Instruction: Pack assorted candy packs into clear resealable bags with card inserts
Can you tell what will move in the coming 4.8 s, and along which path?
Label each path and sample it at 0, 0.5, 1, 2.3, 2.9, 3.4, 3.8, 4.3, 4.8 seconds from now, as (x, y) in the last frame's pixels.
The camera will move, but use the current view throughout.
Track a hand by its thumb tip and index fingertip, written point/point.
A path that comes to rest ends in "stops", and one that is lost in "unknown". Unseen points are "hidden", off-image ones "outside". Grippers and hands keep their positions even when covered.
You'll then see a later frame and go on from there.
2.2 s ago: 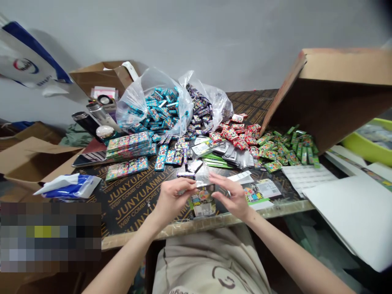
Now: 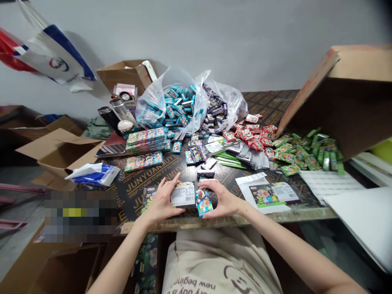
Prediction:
clear resealable bag with card insert: (171, 196) (178, 197) (172, 195) (191, 189) (194, 186) (185, 192) (194, 187) (192, 201) (195, 197)
red candy pack: hidden hidden hidden hidden (253, 144) (211, 187) (228, 184) (217, 195) (230, 185)
left hand: (183, 208)/(181, 174) (186, 210)/(182, 175) (185, 204)/(181, 174) (199, 199)/(193, 170) (210, 188)/(205, 171) (212, 178)/(212, 178) (201, 204)/(199, 174) (226, 191)/(225, 182) (207, 210)/(208, 184)
right hand: (206, 218)/(200, 186) (202, 217)/(202, 183) (213, 189)/(213, 171) (212, 208)/(213, 175) (256, 147)/(255, 139) (226, 204)/(224, 182) (228, 197)/(229, 171) (217, 207)/(209, 185) (228, 197)/(230, 174)

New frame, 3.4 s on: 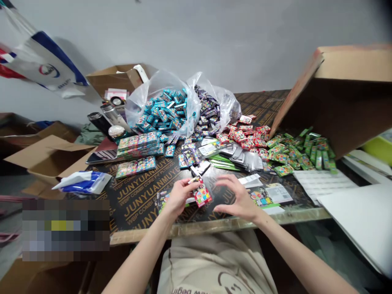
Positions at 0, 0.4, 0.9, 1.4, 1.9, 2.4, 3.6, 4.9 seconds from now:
clear resealable bag with card insert: (173, 199) (184, 194) (180, 209) (185, 204) (192, 196) (188, 200) (207, 191) (213, 197)
red candy pack: (201, 193) (218, 189) (207, 201) (221, 190) hidden hidden hidden hidden
green candy pack: hidden hidden hidden hidden (283, 154) (283, 156) (203, 167) hidden
left hand: (201, 184)/(202, 184) (192, 210)/(190, 179) (215, 197)/(216, 187) (198, 217)/(199, 188) (199, 204)/(194, 176) (203, 196)/(199, 183) (198, 178)/(200, 172) (207, 178)/(204, 176)
right hand: (215, 211)/(213, 188) (218, 202)/(218, 175) (207, 214)/(196, 192) (220, 202)/(220, 178) (217, 198)/(215, 179) (268, 168)/(282, 147) (216, 163)/(221, 155) (215, 174)/(214, 173)

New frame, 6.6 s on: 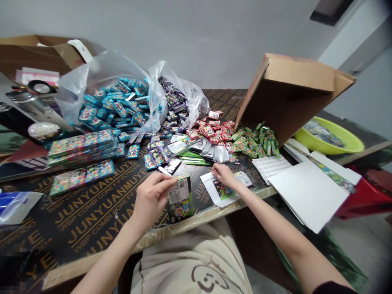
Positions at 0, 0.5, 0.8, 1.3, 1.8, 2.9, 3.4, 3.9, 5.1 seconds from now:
clear resealable bag with card insert: (179, 199) (169, 206) (171, 207) (141, 209) (129, 221) (145, 219) (146, 218) (137, 225) (85, 171)
clear resealable bag with card insert: hidden hidden hidden hidden hidden hidden hidden (166, 144) (174, 147)
left hand: (172, 186)/(179, 181) (170, 189)/(173, 188) (173, 184)/(172, 185) (119, 203)/(115, 206) (160, 216)/(159, 205) (159, 184)/(161, 180) (155, 187)/(157, 189) (155, 191)/(154, 193) (90, 183)/(90, 170)
right hand: (215, 173)/(213, 173) (175, 179)/(179, 178) (172, 181)/(175, 179) (217, 170)/(215, 171) (218, 171)/(216, 172) (168, 177)/(168, 151) (161, 170)/(165, 131) (153, 184)/(146, 146) (178, 157)/(176, 143)

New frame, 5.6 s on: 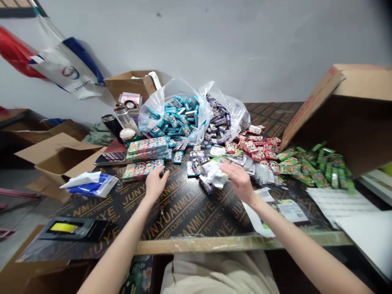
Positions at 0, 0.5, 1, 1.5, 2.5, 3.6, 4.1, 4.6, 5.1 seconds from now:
clear resealable bag with card insert: (214, 173) (206, 212) (208, 244) (217, 234) (226, 211) (232, 218) (231, 219) (220, 214) (165, 217)
left hand: (171, 172)/(170, 168) (203, 204)/(215, 200) (216, 224)/(220, 216) (209, 208)/(206, 222) (218, 201)/(216, 190) (222, 208)/(225, 209) (225, 207)/(222, 209) (209, 202)/(212, 202) (140, 214)/(133, 210)
right hand: (231, 175)/(219, 169) (223, 199)/(221, 182) (220, 228)/(212, 201) (217, 200)/(218, 201) (241, 181)/(228, 183) (236, 202)/(230, 199) (236, 207)/(230, 202) (231, 225)/(230, 192) (192, 178)/(181, 160)

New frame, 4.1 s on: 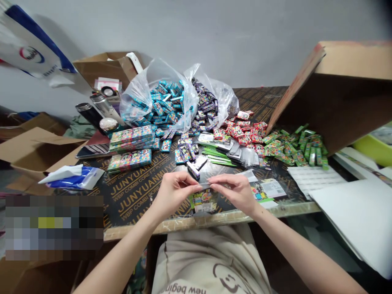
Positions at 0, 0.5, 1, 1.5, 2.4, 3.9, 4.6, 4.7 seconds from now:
clear resealable bag with card insert: (204, 196) (197, 193) (151, 203) (140, 205) (164, 198) (166, 196) (163, 199) (167, 194)
teal candy pack: (178, 157) (178, 157) (176, 158) (169, 180) (199, 188) hidden hidden hidden
purple candy pack: hidden hidden hidden hidden (191, 171) (189, 173) (197, 194) (202, 187)
left hand: (203, 187)/(201, 189) (189, 185)/(192, 184) (126, 202)/(118, 200) (174, 186)/(170, 176) (168, 210)/(171, 181) (178, 181)/(175, 172) (184, 191)/(184, 178) (184, 201)/(178, 178)
right hand: (214, 186)/(209, 182) (213, 204)/(212, 174) (179, 165)/(167, 149) (173, 192)/(161, 165) (200, 204)/(200, 175) (196, 176)/(201, 162) (202, 208)/(198, 179) (204, 202)/(203, 174)

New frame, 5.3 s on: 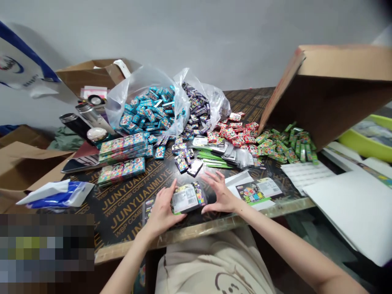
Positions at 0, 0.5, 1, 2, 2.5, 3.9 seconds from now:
clear resealable bag with card insert: (175, 202) (177, 204) (166, 206) (181, 201) stops
red candy pack: hidden (231, 134) (203, 200) (205, 194) hidden hidden
green candy pack: hidden hidden hidden hidden (270, 147) (204, 195)
left hand: (184, 213)/(177, 181) (188, 211)/(186, 185) (194, 199)/(193, 183) (188, 212)/(182, 179) (188, 205)/(184, 181) (190, 213)/(181, 179)
right hand: (203, 211)/(201, 177) (226, 140)/(240, 128) (217, 198)/(200, 176) (206, 214)/(204, 175) (266, 155)/(263, 141) (206, 213)/(200, 175)

